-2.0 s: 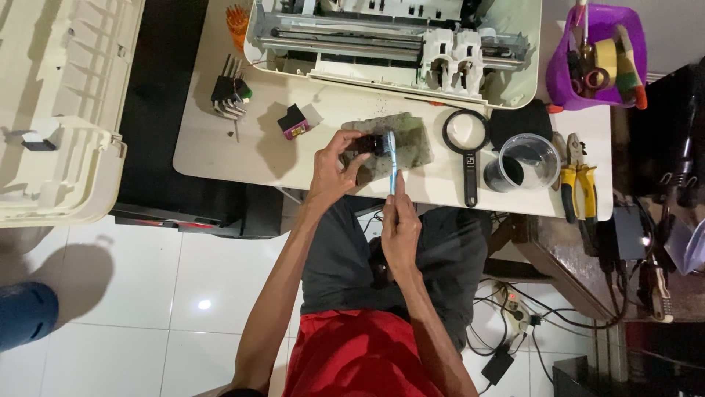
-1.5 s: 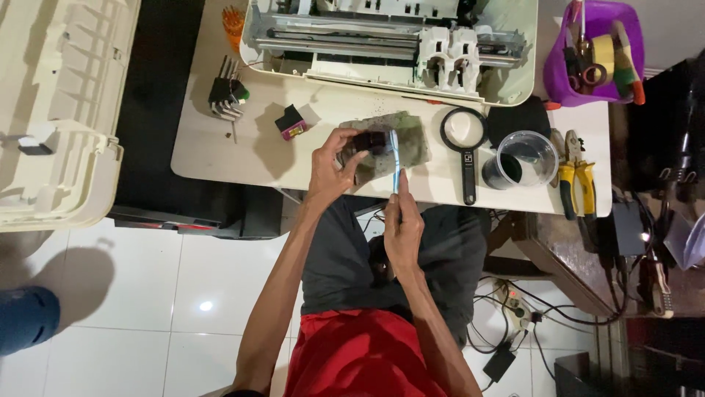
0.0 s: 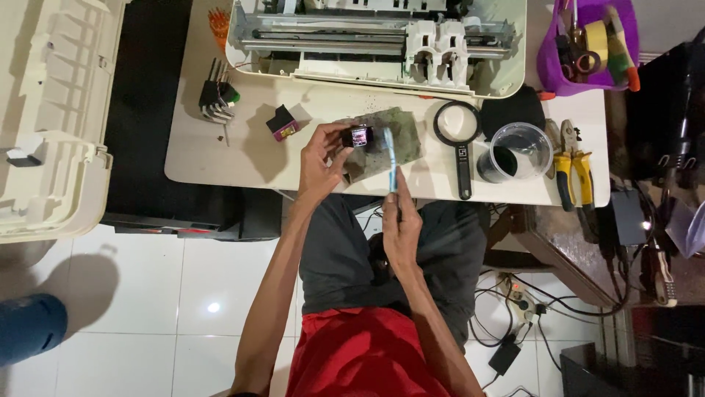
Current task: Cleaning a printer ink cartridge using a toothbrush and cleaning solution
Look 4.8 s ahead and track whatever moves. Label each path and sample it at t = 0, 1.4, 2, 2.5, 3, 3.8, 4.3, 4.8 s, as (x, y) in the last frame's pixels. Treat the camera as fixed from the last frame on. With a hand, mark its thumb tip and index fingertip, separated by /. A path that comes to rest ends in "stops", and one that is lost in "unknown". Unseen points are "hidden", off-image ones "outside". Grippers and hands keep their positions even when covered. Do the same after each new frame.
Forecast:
blue and white toothbrush: (392, 165) (381, 164) (401, 168) (392, 165) (384, 169) (390, 166) (377, 169) (383, 164)
right hand: (392, 197)/(399, 172) (386, 197)/(388, 171) (400, 203)/(410, 176) (391, 201)/(399, 174) (388, 203)/(392, 177) (393, 201)/(399, 176) (382, 202)/(384, 176) (383, 196)/(390, 168)

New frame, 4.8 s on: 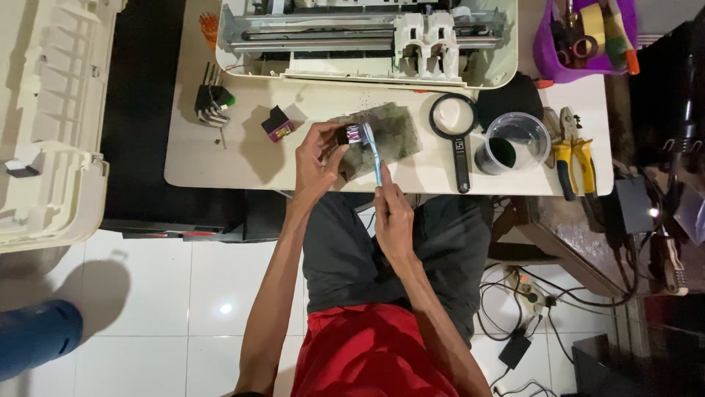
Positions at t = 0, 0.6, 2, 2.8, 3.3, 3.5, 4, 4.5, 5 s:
right hand: (379, 193)/(385, 165) (388, 190)/(395, 164) (387, 193)/(389, 167) (392, 193)/(396, 167) (384, 195)/(381, 175) (389, 195)/(391, 170) (379, 196)/(380, 171) (386, 198)/(387, 174) (393, 199)/(395, 174)

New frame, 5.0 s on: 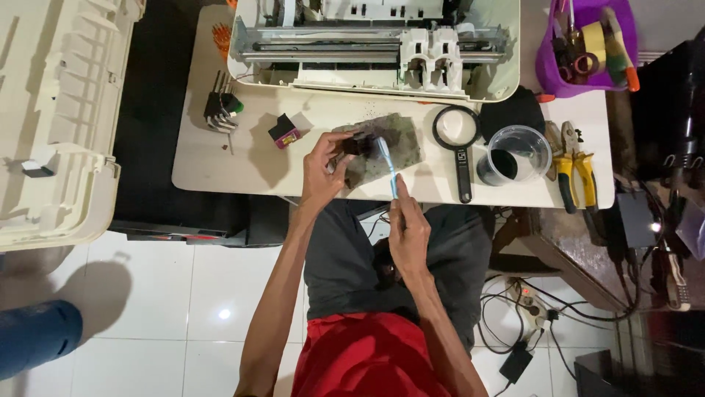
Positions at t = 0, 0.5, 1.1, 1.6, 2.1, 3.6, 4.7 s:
right hand: (396, 206)/(399, 182) (388, 208)/(389, 184) (394, 206)/(397, 181) (394, 202)/(399, 177) (388, 205)/(393, 178) (385, 197)/(389, 172) (386, 199)/(390, 173)

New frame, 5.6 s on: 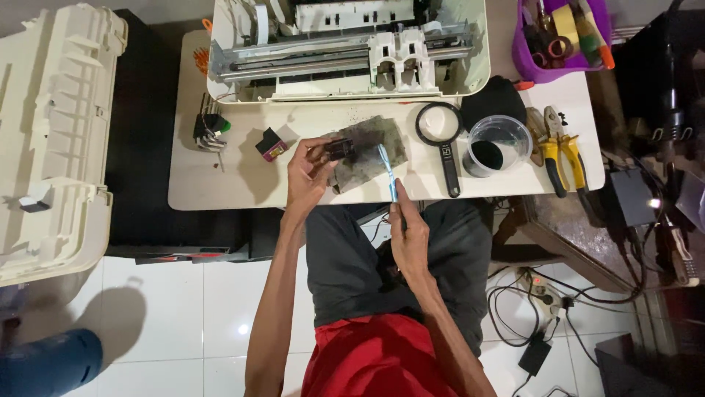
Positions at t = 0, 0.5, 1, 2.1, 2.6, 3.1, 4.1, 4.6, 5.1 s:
blue and white toothbrush: (391, 179) (365, 176) (372, 177) (366, 171) (376, 173) (375, 175) (369, 180) (376, 176) (377, 177)
left hand: (334, 160)/(330, 143) (332, 158)/(327, 142) (331, 154)/(326, 139) (341, 155)/(333, 156) (340, 159)/(332, 156) (343, 166)/(332, 149) (345, 171)/(337, 149) stops
right hand: (396, 210)/(400, 186) (374, 207)/(374, 181) (381, 207)/(379, 182) (370, 204)/(372, 178) (380, 205)/(384, 178) (383, 207)/(379, 182) (379, 208)/(375, 184) (385, 201)/(382, 178) (387, 203)/(383, 180)

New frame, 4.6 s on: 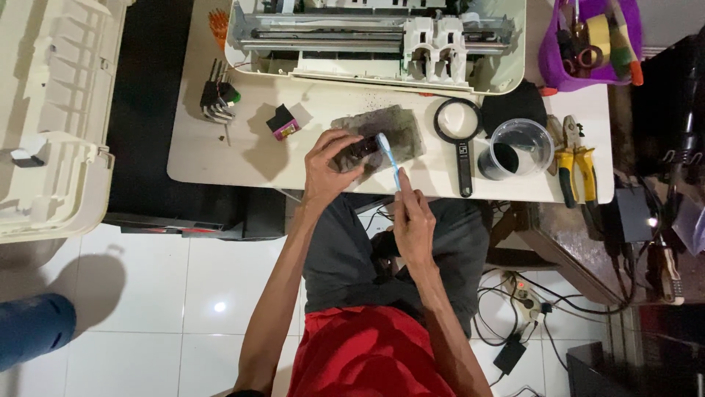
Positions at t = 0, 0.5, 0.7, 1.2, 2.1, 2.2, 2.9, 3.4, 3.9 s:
blue and white toothbrush: (394, 168) (396, 169) (382, 174) (392, 166) (412, 188) (411, 186) (388, 171) (379, 174) (383, 170)
right hand: (400, 195)/(401, 171) (402, 197)/(402, 173) (391, 200)/(387, 179) (396, 197)/(397, 171) (417, 207)/(417, 186) (416, 206)/(415, 184) (391, 203)/(395, 177) (384, 208)/(382, 184) (386, 202)/(389, 177)

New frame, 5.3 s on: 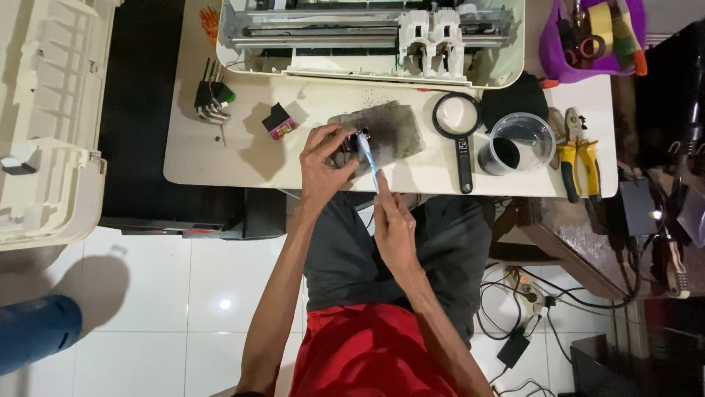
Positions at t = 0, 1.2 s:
right hand: (379, 201)/(378, 178) (385, 196)/(392, 168)

